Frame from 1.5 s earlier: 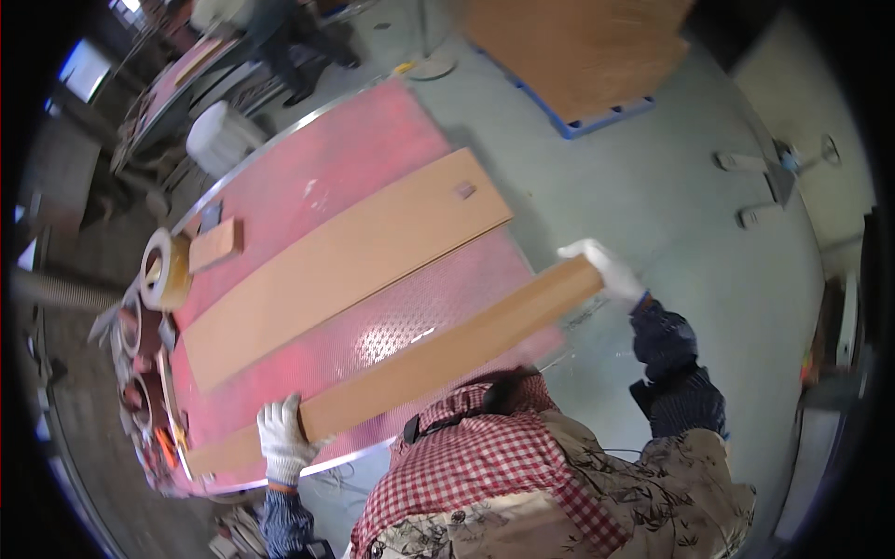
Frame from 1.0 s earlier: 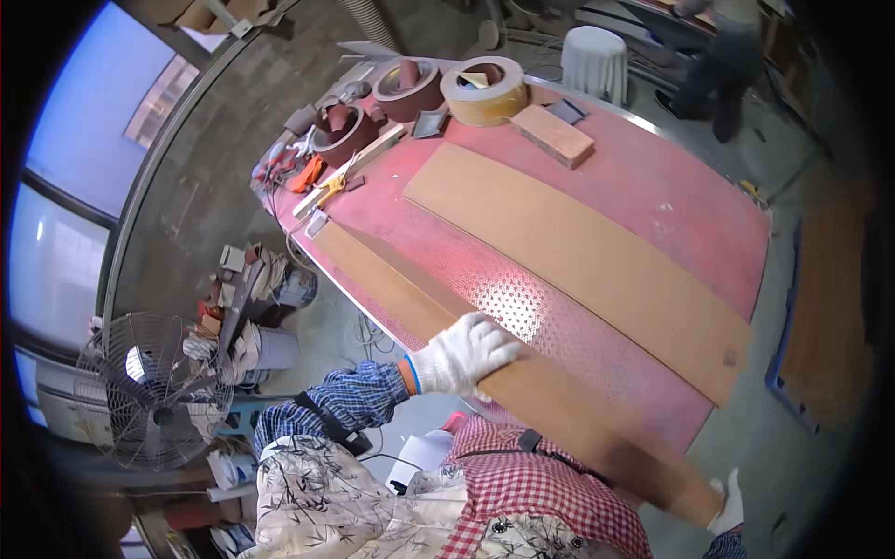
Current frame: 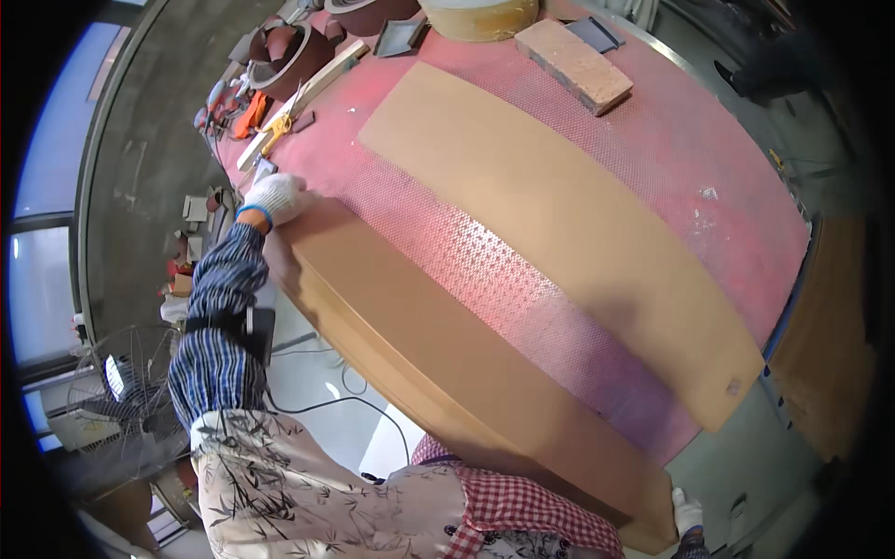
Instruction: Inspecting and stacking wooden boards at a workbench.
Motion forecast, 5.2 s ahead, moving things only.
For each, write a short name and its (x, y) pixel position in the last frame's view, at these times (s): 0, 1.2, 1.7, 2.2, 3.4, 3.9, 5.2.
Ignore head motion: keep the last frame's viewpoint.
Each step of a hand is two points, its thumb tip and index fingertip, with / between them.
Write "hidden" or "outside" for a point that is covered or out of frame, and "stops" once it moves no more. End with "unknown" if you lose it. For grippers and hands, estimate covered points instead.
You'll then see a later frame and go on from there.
stack of long wooden boards: (431, 361) (447, 388) (444, 390) (432, 375) (434, 377) (431, 367) (443, 351)
left hand: (311, 205)/(299, 188) (341, 307)/(324, 284) (338, 316)/(329, 302) (345, 315)/(334, 285) (358, 341)/(331, 321) (360, 335)/(338, 307) (378, 343)/(348, 309)
right hand: (672, 492)/(686, 482) (675, 440)/(669, 430) (656, 461)/(654, 446) (645, 472)/(646, 454) (639, 474)/(650, 448) (641, 470)/(651, 443) (645, 462)/(666, 431)

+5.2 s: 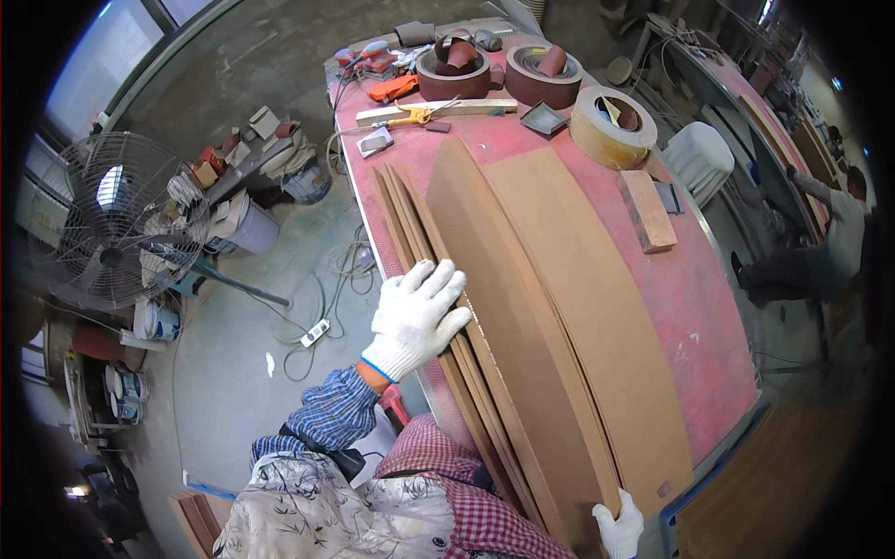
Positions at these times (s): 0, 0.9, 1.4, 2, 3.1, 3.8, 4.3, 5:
stack of long wooden boards: (496, 349) (505, 337) (508, 339) (525, 340) (513, 352) (501, 369) (530, 362) (531, 427)
left hand: (464, 314)/(457, 276) (493, 311)/(485, 268) (499, 320)/(491, 268) (501, 330)/(509, 279) (455, 368)/(456, 362) (447, 380)/(457, 374) (474, 380)/(480, 385) (466, 363)/(460, 379)
right hand: (599, 508)/(618, 490) (600, 511)/(620, 487) (597, 513)/(619, 487) (601, 510)/(620, 488) (589, 506)/(636, 479) (627, 463)/(643, 446) (623, 454)/(638, 437) outside

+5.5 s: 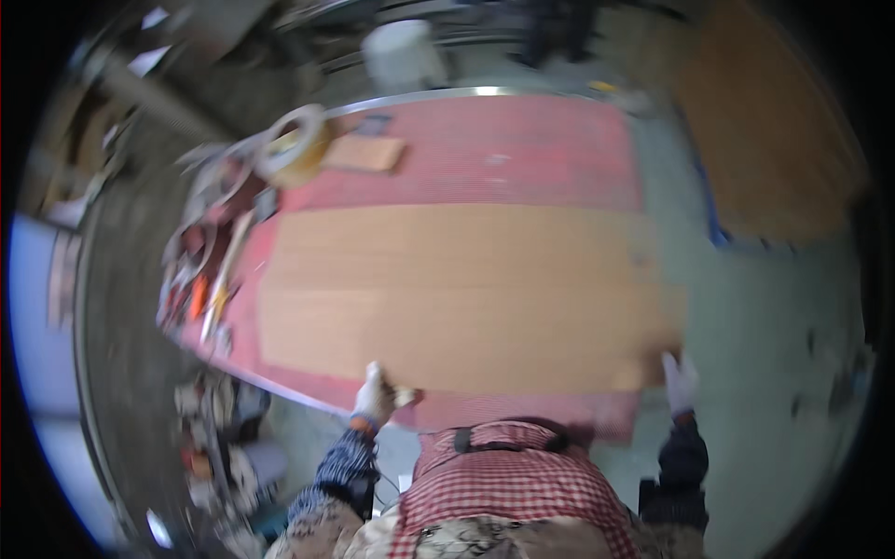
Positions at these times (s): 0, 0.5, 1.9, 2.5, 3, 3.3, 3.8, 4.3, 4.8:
stack of long wooden boards: (468, 335) (430, 318) (390, 387) (377, 356) (341, 341) (331, 348) (378, 329) (415, 352) (458, 392)
left hand: (375, 362)/(403, 371) (373, 354)/(392, 357) (313, 383)/(323, 383) (310, 359)/(317, 366) (273, 345)/(284, 366) (219, 295)/(210, 297) (233, 295)/(224, 291) (239, 308)/(229, 303) (257, 355)/(248, 349)
right hand: (669, 356)/(672, 350) (680, 318)/(658, 321) (653, 395)/(641, 409) (660, 355)/(644, 380) (634, 323)/(626, 348) (624, 304)/(622, 327) (637, 328)/(644, 333) (660, 352)/(667, 368) (663, 361)/(668, 382)

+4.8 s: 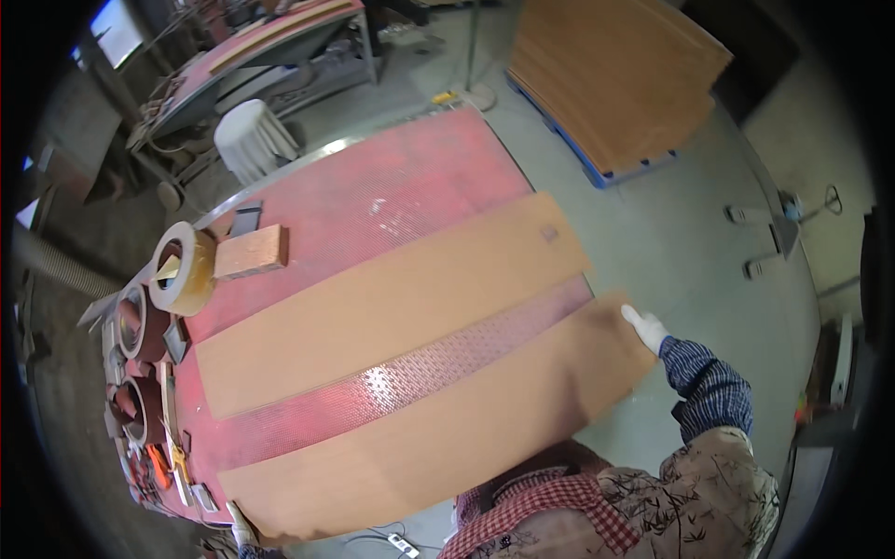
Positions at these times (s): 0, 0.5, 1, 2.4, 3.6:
stack of long wooden boards: (454, 440) (446, 444) (437, 438) (481, 456) (321, 483)
small sandpaper piece: (548, 233) (548, 233) (548, 233) (594, 268) (346, 464)
left hand: (245, 500)/(232, 497) (249, 495)/(238, 494) (221, 476)/(215, 472) (539, 475)/(529, 470) (287, 518)/(298, 509)
right hand: (622, 309)/(634, 323) (628, 310)/(637, 327) (628, 310)/(634, 322) (590, 269)/(586, 266) (355, 454)/(348, 452)

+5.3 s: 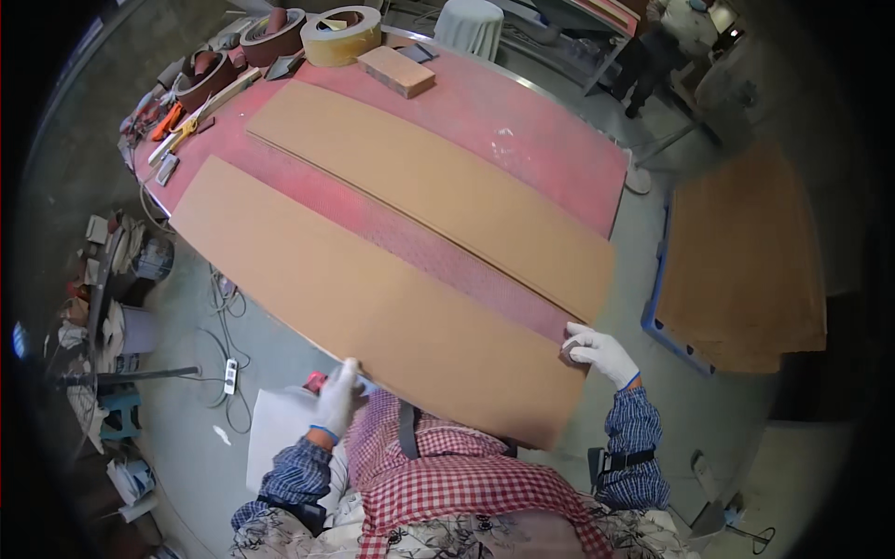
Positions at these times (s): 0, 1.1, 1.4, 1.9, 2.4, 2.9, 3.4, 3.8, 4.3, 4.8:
stack of long wooden boards: (357, 307) (363, 280) (366, 281) (365, 285) (361, 288) (362, 289) (367, 286) stops
small sandpaper piece: (568, 349) (569, 365) (588, 374) (581, 375) (569, 370) (549, 359) (510, 333) (422, 283) (334, 228) (253, 177)
left hand: (349, 358)/(359, 369) (451, 390)/(454, 390) (444, 385)/(447, 385) (445, 385)/(446, 389) (443, 384)/(440, 392) (445, 387)/(442, 394) (462, 392)/(456, 393) (322, 336)/(303, 346) (283, 279)/(252, 286) (294, 284)/(260, 289)
right hand: (577, 350)/(569, 344) (575, 371)/(570, 361) (589, 383)/(588, 372) (583, 380)/(585, 374) (570, 376)/(572, 369) (551, 367)/(557, 360) (513, 341)/(518, 333) (423, 289)/(431, 281) (334, 234)/(342, 225) (254, 178)/(261, 173)

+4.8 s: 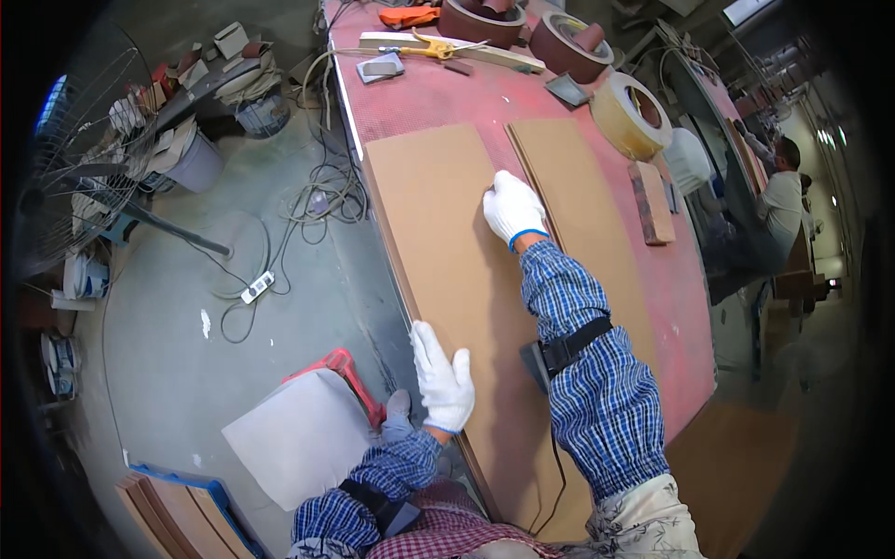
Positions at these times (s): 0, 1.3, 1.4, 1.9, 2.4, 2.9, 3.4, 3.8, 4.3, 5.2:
stack of long wooden boards: (468, 307) (468, 307) (468, 307) (437, 342) (436, 360) (446, 363) (469, 326) stops
small sandpaper piece: (491, 189) (567, 467) (576, 500) (572, 548) (569, 534) (561, 500) (530, 374) (483, 221) (448, 125) (551, 450)
left hand: (464, 358)/(419, 330) (456, 381)/(424, 355) (462, 404)/(431, 381) (459, 406)/(427, 380) (458, 407)/(432, 380) (464, 416)/(431, 393) (480, 446)/(450, 422) (495, 458)/(459, 431) (504, 459)/(470, 435) (479, 432)/(446, 404)
right hand: (494, 193)/(500, 191) (566, 469)/(572, 467) (576, 504)/(580, 503) (569, 556)/(570, 552) (567, 539)/(569, 534) (559, 507)/(562, 506) (530, 379)/(538, 377) (484, 226)/(494, 222) (453, 130)/(458, 123) (551, 455)/(557, 452)

